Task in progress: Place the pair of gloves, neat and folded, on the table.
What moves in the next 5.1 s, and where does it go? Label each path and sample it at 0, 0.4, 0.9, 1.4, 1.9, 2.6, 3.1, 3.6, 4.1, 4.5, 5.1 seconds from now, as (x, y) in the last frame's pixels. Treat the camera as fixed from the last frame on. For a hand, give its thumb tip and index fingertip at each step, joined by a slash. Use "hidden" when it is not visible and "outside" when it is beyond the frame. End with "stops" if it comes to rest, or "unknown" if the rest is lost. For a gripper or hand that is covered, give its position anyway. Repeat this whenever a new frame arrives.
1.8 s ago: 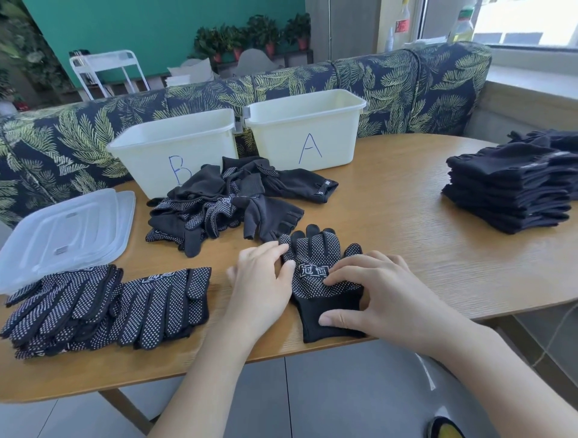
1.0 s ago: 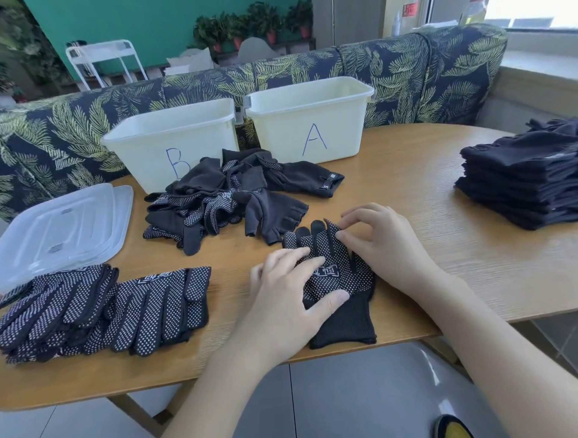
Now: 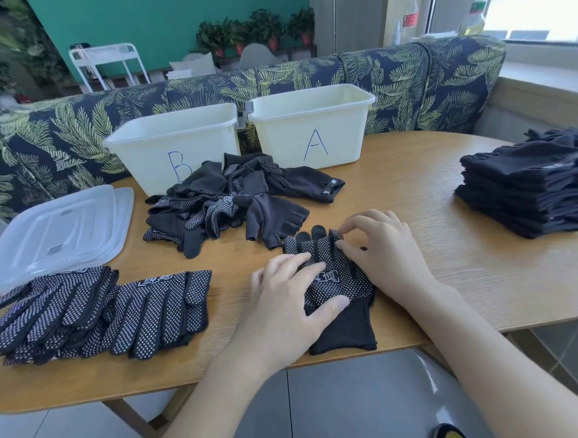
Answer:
pair of black gloves with white grip dots: (336, 284) (334, 285) (330, 286) (332, 286) (329, 287) (329, 289) (328, 288) (328, 288) (327, 287) (328, 287) (338, 299)
left hand: (348, 297)/(328, 255) (346, 297)/(327, 256) (339, 295)/(313, 256) (338, 295)/(314, 255) (329, 297)/(304, 257) (328, 294)/(304, 253) (328, 296)/(304, 256) (327, 295)/(303, 254) (328, 305)/(313, 262) (318, 309)/(328, 295) (333, 330)/(336, 312)
right hand: (337, 243)/(341, 238) (331, 237)/(329, 232) (322, 241)/(317, 238) (321, 239)/(317, 238) (303, 242)/(299, 233) (304, 242)/(302, 242) (304, 239)/(301, 233) (304, 246)/(300, 238) (325, 261)/(318, 257) (342, 316)/(338, 309) (357, 356)/(351, 333)

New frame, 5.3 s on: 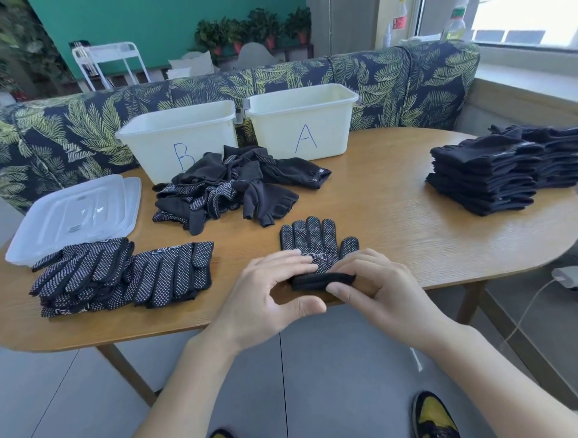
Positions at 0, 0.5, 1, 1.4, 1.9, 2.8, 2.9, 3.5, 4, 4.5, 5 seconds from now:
pair of black gloves with white grip dots: (319, 255) (319, 245) (319, 238) (320, 241) (315, 238) (317, 240) (314, 246) (282, 260) (255, 261) (180, 252) (177, 262)
left hand: (326, 298)/(318, 265) (310, 251)/(314, 233) (299, 230)/(289, 207) (302, 230)/(292, 212) (305, 249)/(306, 238) (310, 238)/(310, 231) (303, 229)/(304, 222) (264, 237)/(266, 233) (232, 263)/(217, 231) (142, 254)/(141, 239) (144, 262)/(141, 248)
right hand: (332, 283)/(330, 279) (334, 235)/(347, 245) (324, 215)/(332, 222) (320, 220)/(332, 217) (319, 237)/(321, 237) (323, 226)/(324, 234) (323, 217)/(321, 225) (305, 244)/(285, 229) (264, 260)/(259, 225) (173, 255)/(179, 220) (168, 263)/(172, 238)

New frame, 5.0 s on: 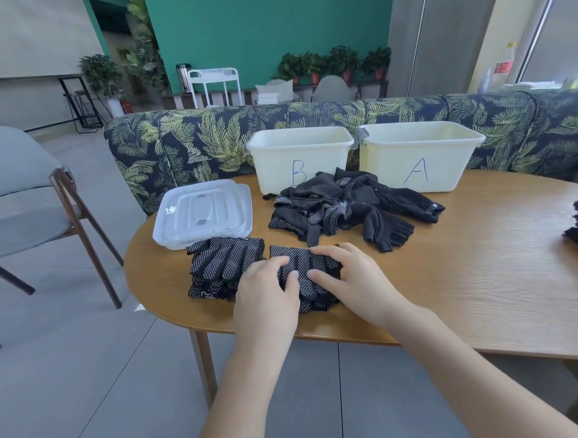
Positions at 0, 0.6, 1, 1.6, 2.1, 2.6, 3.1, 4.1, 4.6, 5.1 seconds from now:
pair of black gloves with white grip dots: (303, 271) (307, 268) (321, 273) (303, 275) stops
black fingerless glove: (386, 228) (386, 228) (386, 228) (388, 226) (384, 226) (421, 253) (440, 266) (426, 220) (438, 234) (432, 229)
left hand: (291, 266)/(286, 252) (301, 269)/(295, 260) (306, 261)/(303, 255) (389, 241)/(384, 231) (395, 246)/(384, 233) (407, 249)/(398, 232) (443, 278)/(432, 264) (405, 225)/(417, 225) (461, 239)/(411, 195) (430, 225)/(424, 220)
right hand: (309, 271)/(309, 247) (316, 278)/(318, 260) (345, 269)/(342, 257) (393, 244)/(398, 230) (401, 238)/(395, 239) (456, 268)/(446, 268) (483, 279)/(471, 277) (457, 235)/(442, 227) (442, 236)/(461, 238) (447, 223)/(448, 230)

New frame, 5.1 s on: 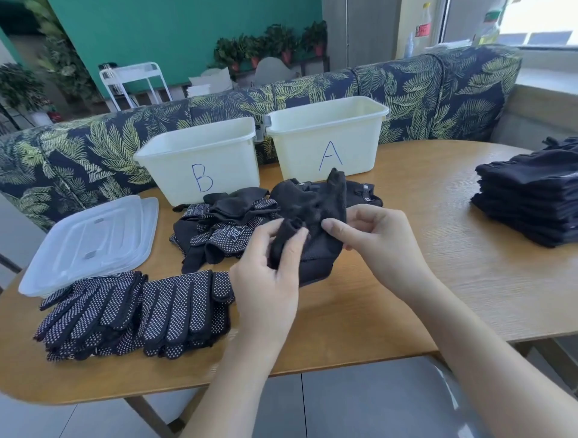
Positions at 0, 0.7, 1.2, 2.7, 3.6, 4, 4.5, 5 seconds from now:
black fingerless glove: (313, 230) (307, 239) (295, 258) (335, 316) (322, 322) (340, 325) (343, 308) (339, 290)
black fingerless glove with white label: (359, 194) (359, 194) (359, 194) (359, 194) (359, 194) (359, 194) (359, 194) (338, 202)
left hand: (299, 231)/(294, 225) (300, 239)/(268, 208) (282, 252)/(246, 207) (326, 312)/(317, 298) (269, 306)/(284, 297) (317, 295)/(321, 279) (346, 307)/(342, 275) (350, 296)/(335, 258)
right hand: (325, 223)/(329, 229) (329, 220)/(337, 234) (330, 234)/(339, 258) (342, 312)/(334, 282) (338, 338)/(324, 289) (357, 290)/(344, 267) (372, 219)/(370, 210) (368, 209)/(367, 203)

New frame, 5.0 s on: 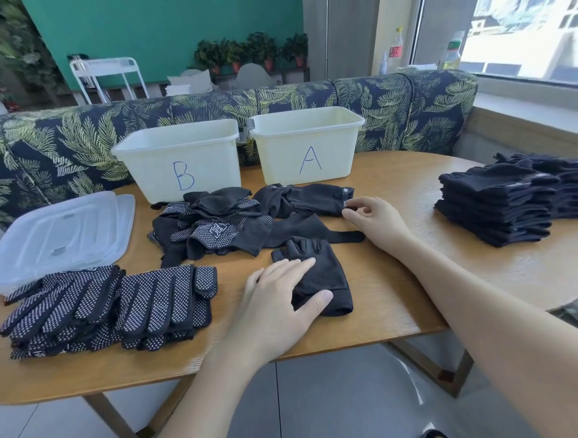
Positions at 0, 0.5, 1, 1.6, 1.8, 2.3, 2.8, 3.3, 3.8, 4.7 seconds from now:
black fingerless glove: (321, 274) (320, 274) (320, 271) (314, 275) (317, 278) (329, 283) stops
black fingerless glove with white label: (319, 200) (328, 201) (326, 202) (348, 178) (340, 170) (348, 181) (371, 167) (320, 203) (311, 250) (309, 269)
left hand: (328, 288)/(314, 253) (326, 283)/(312, 255) (318, 276)/(308, 256) (306, 262)/(304, 251) (316, 270)/(311, 257) (342, 228)/(317, 223) (307, 214)/(311, 216) (315, 247)/(302, 220) (296, 247)/(286, 221) (299, 271)/(286, 241)
right hand: (345, 210)/(344, 205) (355, 218)/(348, 206) (354, 204)/(355, 203) (369, 155)/(371, 155) (360, 142)/(363, 139) (364, 155)/(366, 152) (402, 132)/(404, 131) (369, 202)/(364, 208) (335, 247)/(341, 233) (315, 272)/(324, 234)

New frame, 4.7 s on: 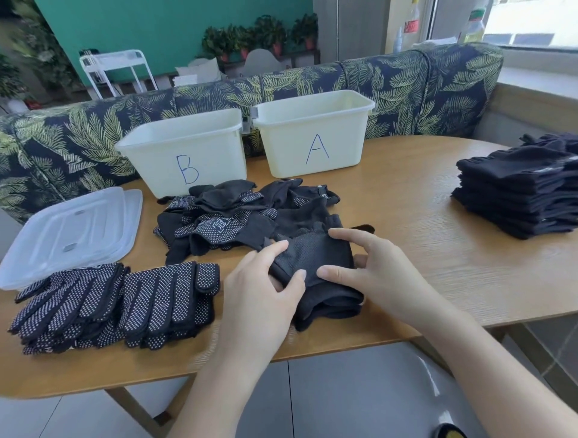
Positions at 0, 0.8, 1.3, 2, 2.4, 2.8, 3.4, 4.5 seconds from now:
black fingerless glove: (327, 310) (315, 285) (332, 312) (381, 332) (429, 291) (511, 247) outside outside
black fingerless glove with white label: (312, 266) (313, 277) (332, 308) (384, 328) (438, 285) (528, 238) outside outside
left hand: (302, 268)/(288, 237) (311, 305)/(314, 286) (346, 379)/(335, 311) (368, 349)/(370, 319) (418, 310)/(420, 282) (492, 249)/(492, 217) outside outside/(567, 144)
right hand: (319, 269)/(329, 228) (331, 302)/(321, 295) (381, 330)/(375, 308) (383, 355)/(395, 286) (436, 320)/(455, 236) (532, 270)/(546, 176) outside outside

